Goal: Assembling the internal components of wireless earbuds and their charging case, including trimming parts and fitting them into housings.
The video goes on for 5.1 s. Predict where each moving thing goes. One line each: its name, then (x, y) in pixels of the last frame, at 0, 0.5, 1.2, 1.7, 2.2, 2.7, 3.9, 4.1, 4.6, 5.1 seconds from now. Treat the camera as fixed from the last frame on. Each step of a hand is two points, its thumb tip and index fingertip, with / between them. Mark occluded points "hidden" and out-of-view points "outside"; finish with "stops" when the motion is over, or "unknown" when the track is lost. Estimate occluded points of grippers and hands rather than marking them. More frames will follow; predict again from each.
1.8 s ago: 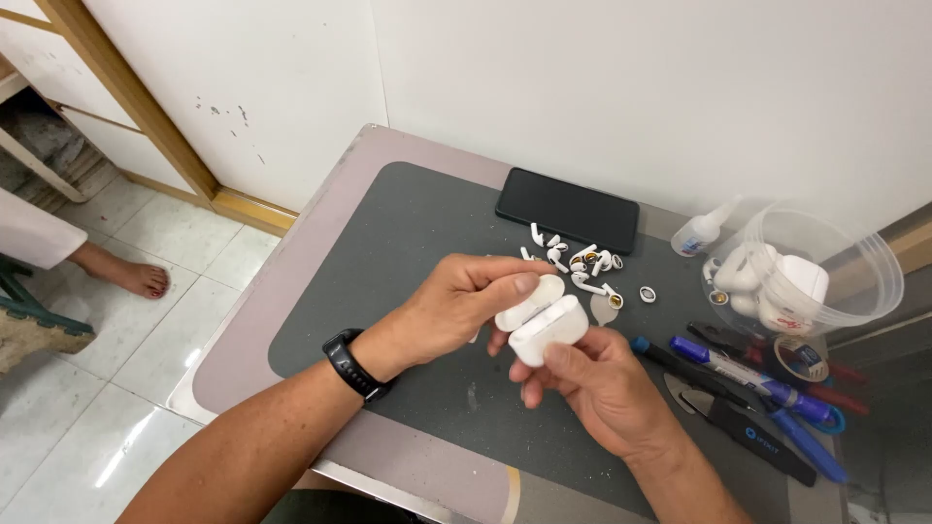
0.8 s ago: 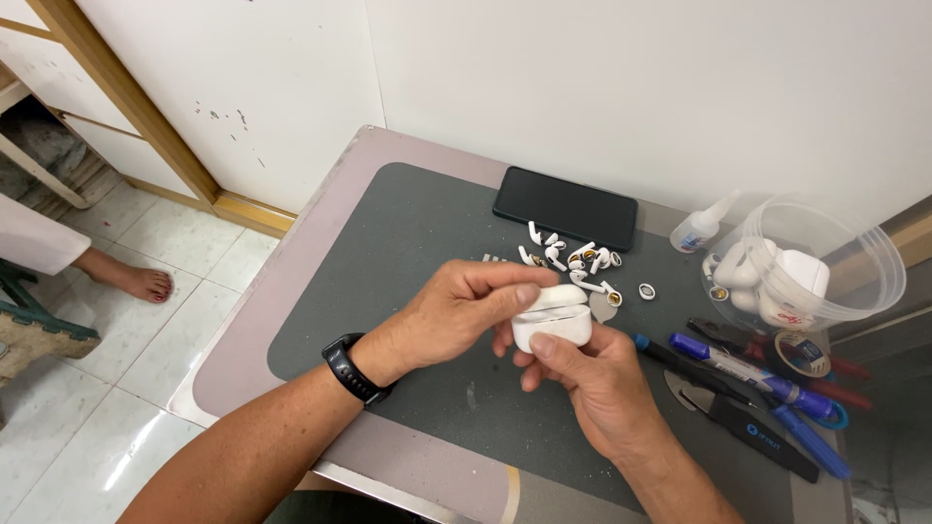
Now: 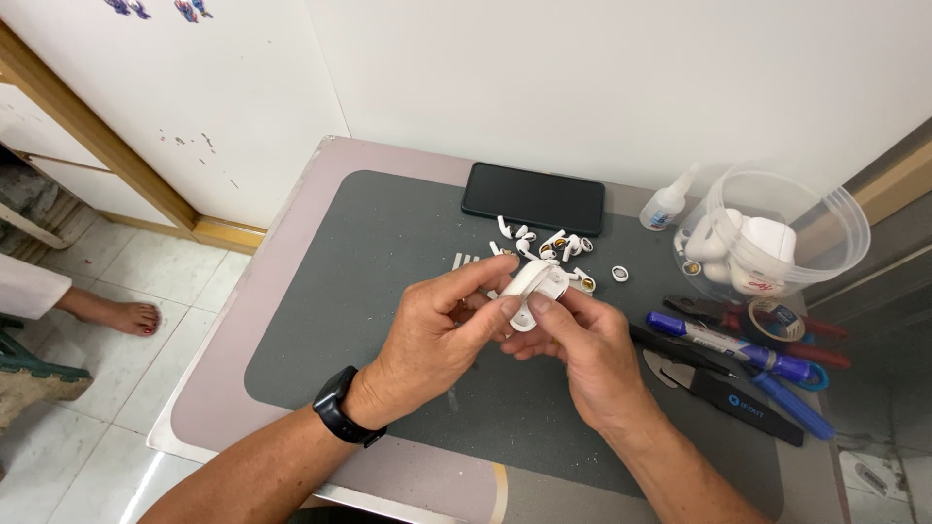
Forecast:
white earbud charging case: (533, 290) (518, 281) (517, 300) (511, 297) (519, 298) (526, 302) (513, 300) (511, 296) (496, 303) (491, 306)
left hand: (514, 303)/(515, 256) (489, 273)/(495, 244) (485, 281)/(510, 252) (493, 293)/(508, 272) (513, 316)/(523, 279) (511, 313)/(522, 281) (504, 297)/(505, 255) (502, 293)/(502, 250) (476, 271)/(482, 247) (462, 269)/(477, 242)
right hand: (531, 298)/(518, 306) (546, 292)/(524, 284) (543, 310)/(529, 291) (517, 325)/(523, 259) (513, 321)/(514, 265) (540, 308)/(530, 266) (526, 325)/(527, 261) (525, 324)/(531, 259) (525, 317)/(525, 276) (521, 320)/(515, 284)

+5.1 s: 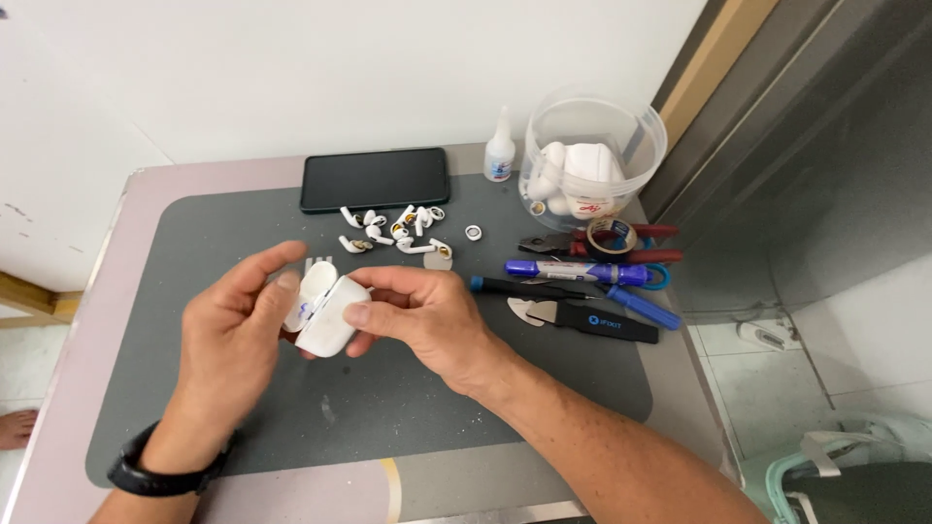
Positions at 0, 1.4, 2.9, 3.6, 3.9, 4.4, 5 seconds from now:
white earbud charging case: (325, 309) (321, 411) (323, 424) (330, 429) stops
black-handled iFixit pry knife: (585, 320) (577, 321) (409, 459) (406, 462) (403, 467) (400, 467) (394, 479)
left hand: (282, 280)/(295, 246) (331, 443)/(316, 405) (317, 456)/(322, 433) (321, 459)/(312, 423) (325, 457)/(307, 423) (329, 453)/(304, 420) (336, 453)/(293, 412)
right hand: (349, 315)/(346, 278) (605, 348)/(579, 299) (413, 454)/(397, 435) (407, 455)/(396, 437) (404, 461)/(392, 441) (400, 462)/(389, 441) (408, 460)/(372, 462)

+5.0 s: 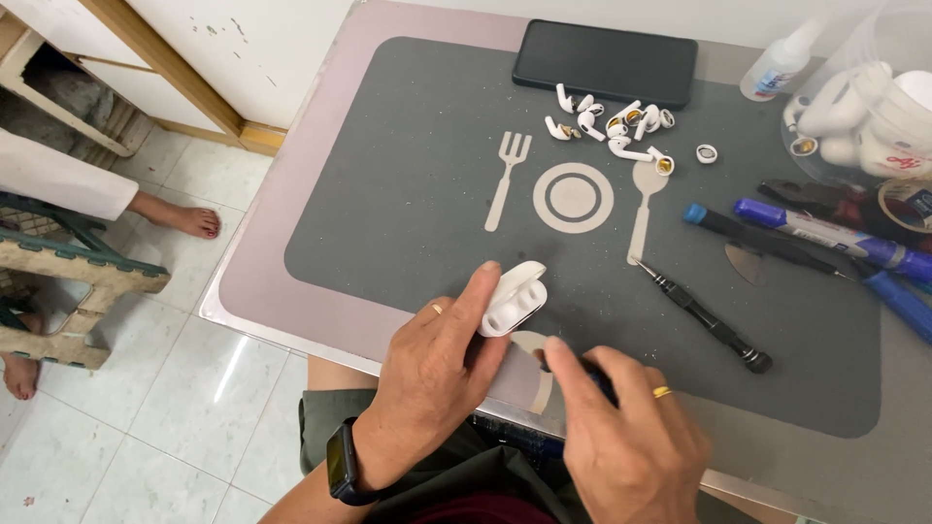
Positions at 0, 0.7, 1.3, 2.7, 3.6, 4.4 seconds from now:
black-handled iFixit pry knife: (580, 370) (581, 364) (589, 356) (582, 351) (588, 336) (596, 330)
right hand: (593, 358)/(554, 345) (606, 352)/(561, 337) (607, 344)/(568, 328) (608, 345)/(557, 323) (596, 327)/(564, 310) (573, 303)/(608, 361)

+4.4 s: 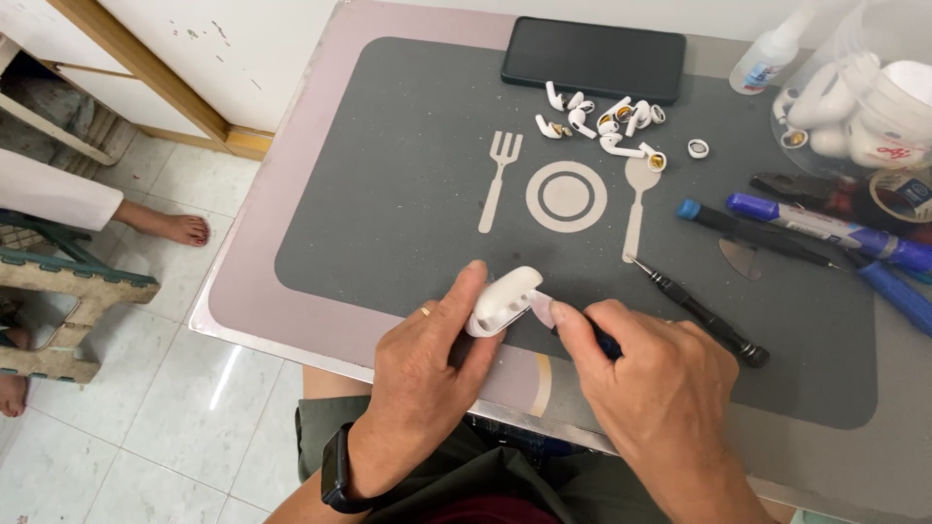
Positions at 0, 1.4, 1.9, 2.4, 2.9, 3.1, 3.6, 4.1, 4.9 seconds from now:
white earbud charging case: (504, 301) (502, 301) (484, 311) (482, 308) (506, 312) (498, 313) (488, 290) (483, 292) (476, 288)
black-handled iFixit pry knife: (590, 330) (603, 325) (586, 338) (588, 308) (601, 314) (593, 317) (583, 332) (569, 335) (560, 339)
left hand: (495, 321)/(476, 271) (495, 323)/(480, 266) (487, 321)/(489, 282) (441, 294)/(456, 265) (502, 350)/(489, 290) (488, 330)/(501, 302) (472, 303)/(487, 290) (471, 298)/(477, 311) (459, 299)/(473, 291)
right hand: (566, 304)/(603, 361) (581, 288)/(621, 349) (559, 301)/(599, 358) (519, 316)/(520, 267) (538, 311)/(525, 280) (535, 312)/(523, 279) (560, 303)/(559, 304) (544, 302)/(561, 326) (531, 312)/(545, 324)

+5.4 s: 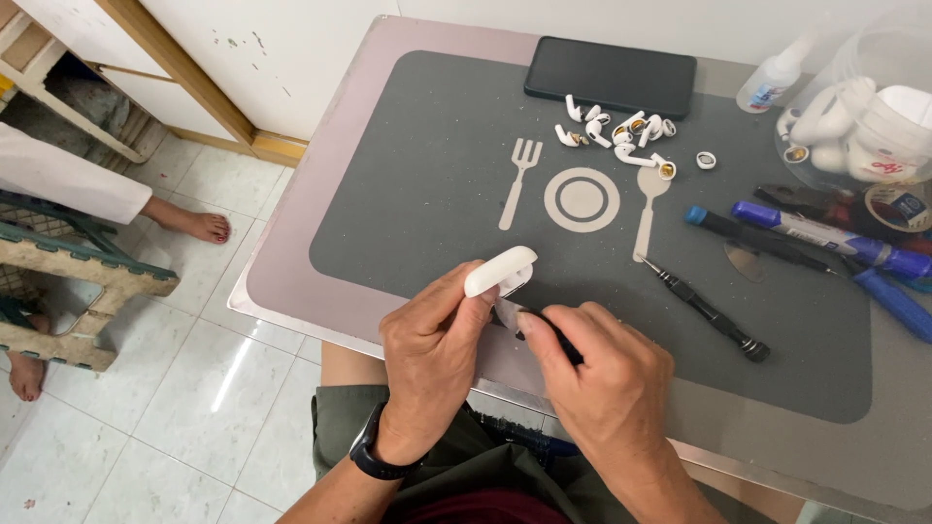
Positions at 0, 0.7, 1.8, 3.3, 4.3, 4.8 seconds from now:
black-handled iFixit pry knife: (553, 336) (610, 329) (545, 351) (563, 320) (548, 355) (550, 353)
right hand: (530, 312)/(550, 331) (582, 304)/(594, 314) (525, 335)/(523, 305) (540, 310)/(546, 278) (530, 347)/(522, 317) (534, 346)/(522, 312)

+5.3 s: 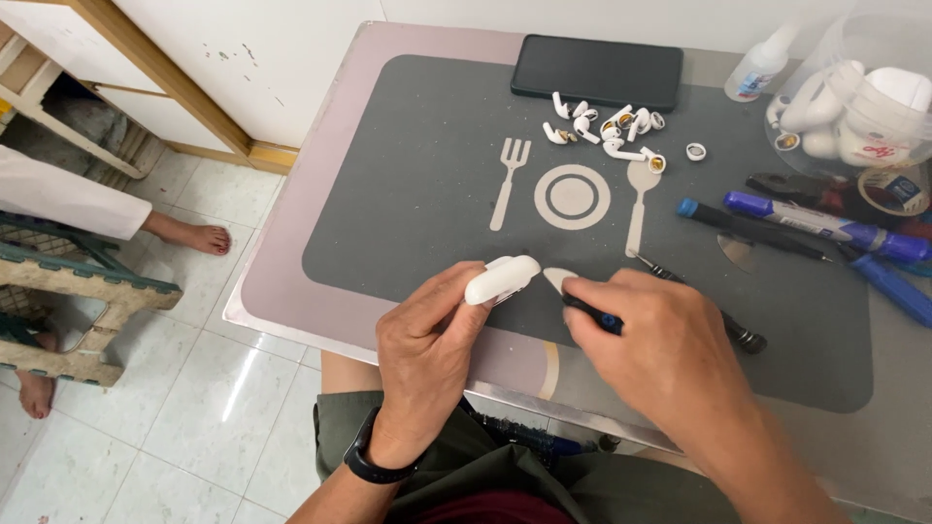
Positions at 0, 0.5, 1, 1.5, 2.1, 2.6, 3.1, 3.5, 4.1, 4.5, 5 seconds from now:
black-handled iFixit pry knife: (594, 309) (562, 336) (581, 316) (578, 325) (569, 330) (540, 354) (567, 332) (571, 327) (547, 337) (556, 328) (544, 333)
left hand: (486, 291)/(497, 276) (484, 286)/(495, 272) (482, 290)/(492, 276) (486, 286)/(495, 267) (484, 287)/(493, 271) (488, 288)/(494, 289) (485, 286)/(493, 271) (485, 287)/(491, 270) (476, 286)/(486, 269) (472, 276)/(483, 248) (471, 275)/(486, 253)
right hand: (579, 310)/(566, 286) (551, 332)/(531, 308) (562, 327)/(543, 289) (569, 324)/(552, 296) (562, 324)/(542, 299) (528, 348)/(514, 321) (559, 328)/(542, 302) (557, 328)/(546, 299) (537, 322)/(530, 300) (550, 303)/(544, 293) (535, 308)/(528, 299)

